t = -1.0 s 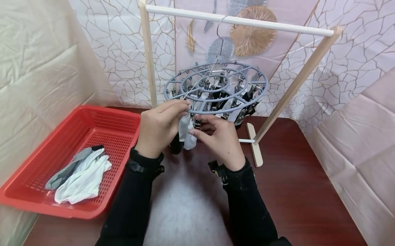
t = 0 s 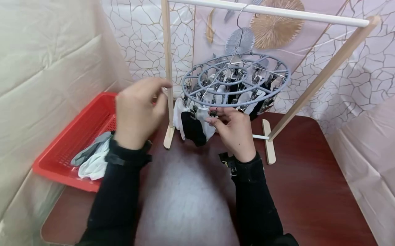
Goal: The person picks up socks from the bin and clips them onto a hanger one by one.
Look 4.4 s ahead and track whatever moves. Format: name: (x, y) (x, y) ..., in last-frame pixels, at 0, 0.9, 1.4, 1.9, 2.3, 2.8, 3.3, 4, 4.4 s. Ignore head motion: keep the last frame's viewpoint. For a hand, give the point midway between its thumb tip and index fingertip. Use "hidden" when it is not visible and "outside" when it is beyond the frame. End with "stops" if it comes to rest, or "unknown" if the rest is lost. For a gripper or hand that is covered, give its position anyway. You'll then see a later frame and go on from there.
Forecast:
grey striped sock with black cuff: hidden (119, 136) (114, 137) (105, 132) (150, 130) (208, 143) (209, 143) (205, 136) (206, 138)
left hand: (170, 85) (127, 136) (121, 137) (108, 111) (149, 110) (209, 132) (212, 124) (210, 121) (210, 121)
right hand: (213, 113) (215, 116) (216, 118) (218, 117) (217, 117) (222, 119) (226, 118) (220, 117) (223, 119)

